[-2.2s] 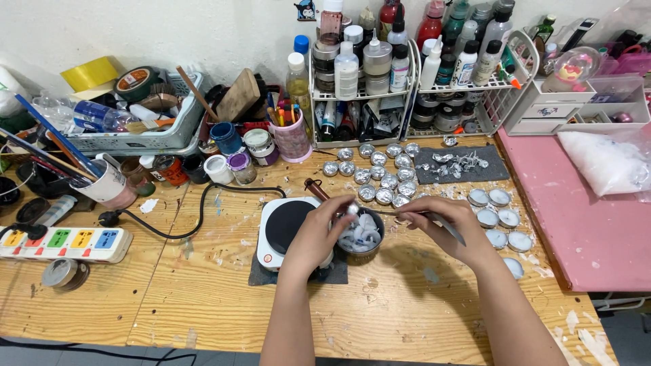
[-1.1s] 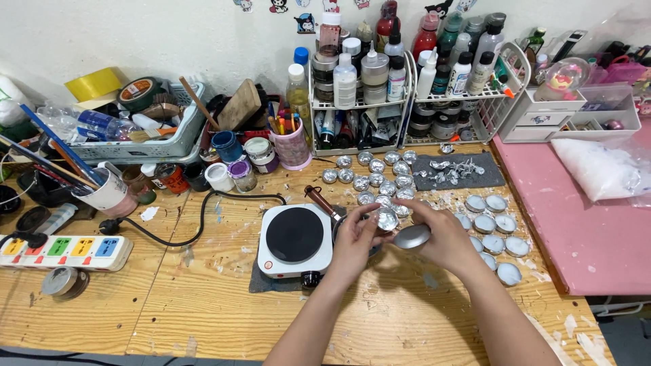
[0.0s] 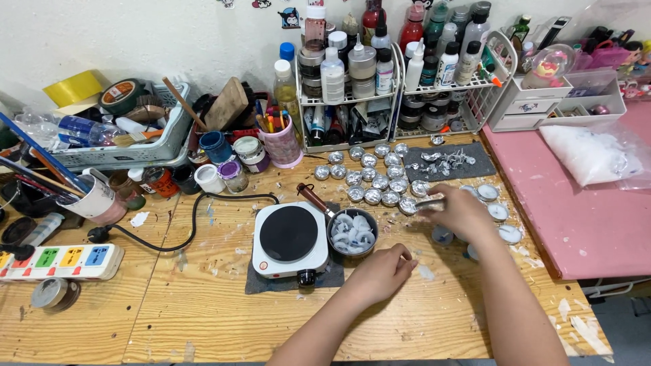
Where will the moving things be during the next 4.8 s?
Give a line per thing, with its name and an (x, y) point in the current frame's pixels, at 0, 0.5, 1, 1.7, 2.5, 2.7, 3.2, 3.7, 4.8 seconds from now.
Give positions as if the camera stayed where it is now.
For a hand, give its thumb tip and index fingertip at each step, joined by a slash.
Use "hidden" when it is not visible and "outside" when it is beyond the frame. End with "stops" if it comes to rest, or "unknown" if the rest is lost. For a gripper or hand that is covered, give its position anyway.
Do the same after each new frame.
metal spoon: (431, 202) (433, 230) (459, 213) (471, 191) (471, 186) (487, 183) (485, 181) (469, 200) (424, 223)
tealight with pale blue wax: (453, 209) (453, 209) (453, 209) (453, 209) (453, 209) (453, 209) hidden hidden (389, 201)
left hand: (416, 263)/(406, 264) (418, 255)/(414, 243) (442, 255)/(429, 221) (452, 237)/(440, 212) (455, 219)/(445, 193) (454, 223)/(448, 184) (462, 217)/(448, 187) (461, 213)/(447, 194) (383, 221)/(371, 200)
right hand: (417, 219)/(431, 195) (449, 250)/(448, 231) (459, 234)/(454, 211) (456, 203)/(481, 184) (472, 198)/(482, 173) (479, 189)/(491, 175) (482, 189)/(488, 174) (472, 213)/(464, 197) (405, 204)/(396, 205)

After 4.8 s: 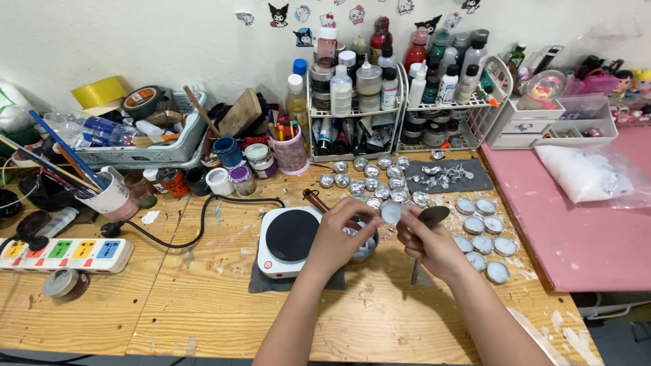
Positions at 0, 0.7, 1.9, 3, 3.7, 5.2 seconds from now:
metal spoon: (424, 234) (424, 226) (425, 225) (431, 220) (411, 235) (411, 235)
tealight with pale blue wax: (391, 211) (365, 209) (367, 208) (366, 202) (363, 200) (357, 213)
left hand: (384, 229)/(373, 209) (377, 222)/(370, 197) (357, 206)/(367, 195) (357, 200)/(364, 187) (354, 199)/(364, 187) (349, 204)/(366, 206)
right hand: (406, 215)/(397, 216) (430, 201)/(407, 212) (423, 214)/(406, 217) (420, 211)/(412, 210) (402, 225)/(396, 219) (402, 226)/(394, 226)

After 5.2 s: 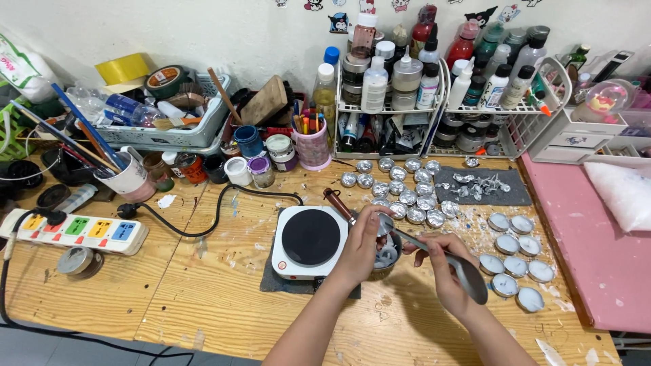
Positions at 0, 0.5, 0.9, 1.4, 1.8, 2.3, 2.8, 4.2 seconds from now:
metal spoon: (439, 255) (443, 252) (443, 249) (463, 253) (434, 263) (429, 262) (442, 253) (448, 254)
right hand: (431, 245)/(421, 242) (432, 242)/(419, 245) (436, 239)/(423, 242) (453, 241)/(440, 245) (425, 255)/(418, 251) (417, 253)/(409, 249) (432, 242)/(418, 246) (439, 242)/(429, 241)

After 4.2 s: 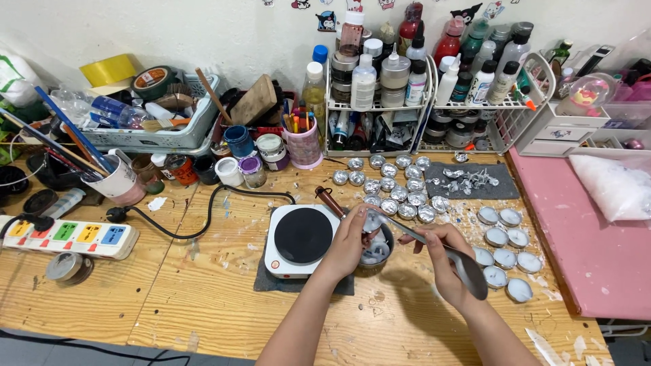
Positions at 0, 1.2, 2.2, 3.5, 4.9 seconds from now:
left hand: (361, 209)/(380, 216) (361, 213)/(377, 224) (365, 209)/(382, 217) (369, 211)/(375, 199) (364, 208)/(372, 200)
right hand: (428, 237)/(418, 236) (414, 239)/(405, 233) (430, 231)/(419, 233) (412, 238)/(404, 238) (415, 243)/(408, 235)

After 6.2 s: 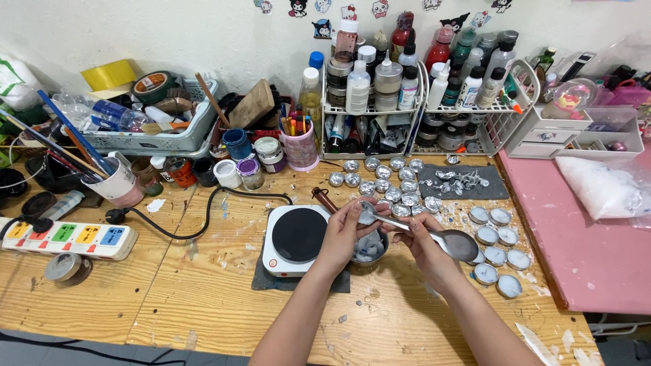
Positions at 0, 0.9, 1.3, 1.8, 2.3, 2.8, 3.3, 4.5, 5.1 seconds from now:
metal spoon: (425, 233) (430, 233) (428, 239) (409, 263) (419, 254) (409, 261) (412, 258) stops
left hand: (355, 202)/(376, 201) (360, 205)/(379, 206) (358, 207)/(378, 222) (354, 209)/(374, 216) (350, 206)/(372, 214) (359, 209)/(369, 206) (366, 209)/(369, 211) (350, 204)/(377, 198) (352, 207)/(376, 206)
right hand: (415, 221)/(405, 227) (419, 223)/(413, 231) (419, 227)/(410, 232) (396, 250)/(391, 242) (412, 244)/(404, 235) (395, 248)/(390, 239) (402, 244)/(395, 235) (400, 243)/(395, 232) (397, 245)/(392, 235)

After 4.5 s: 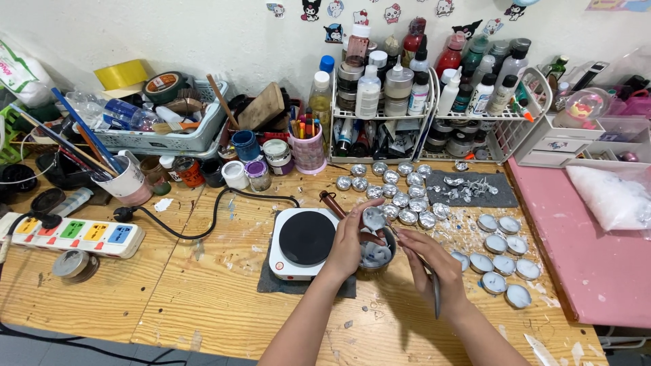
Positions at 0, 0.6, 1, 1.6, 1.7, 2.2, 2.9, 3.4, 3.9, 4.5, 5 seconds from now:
metal spoon: (424, 264) (421, 264) (415, 260) (438, 247) (441, 246) (441, 246) (443, 257) (432, 248) (428, 250) (441, 257) (445, 262)
tealight with pale blue wax: (373, 218) (370, 219) (373, 218) (375, 233) (377, 234) (375, 232) (376, 239) (375, 235) (372, 232) (371, 229) (381, 245)
left hand: (356, 207)/(383, 202) (357, 211)/(382, 211) (368, 216)/(380, 208) (368, 220)/(384, 228) (368, 221)/(386, 231) (367, 217)/(392, 232) (371, 224)/(390, 235) (367, 221)/(387, 235) (360, 218)/(385, 232) (360, 217)/(382, 226) (375, 231)/(390, 229)
right hand: (405, 248)/(401, 237) (402, 250)/(397, 240) (399, 250)/(395, 240) (418, 240)/(410, 239) (422, 238)/(413, 241) (426, 237)/(417, 237) (422, 248)/(413, 249) (418, 241)/(408, 243) (416, 241)/(409, 242) (426, 244)/(416, 250) (424, 251)/(416, 260)

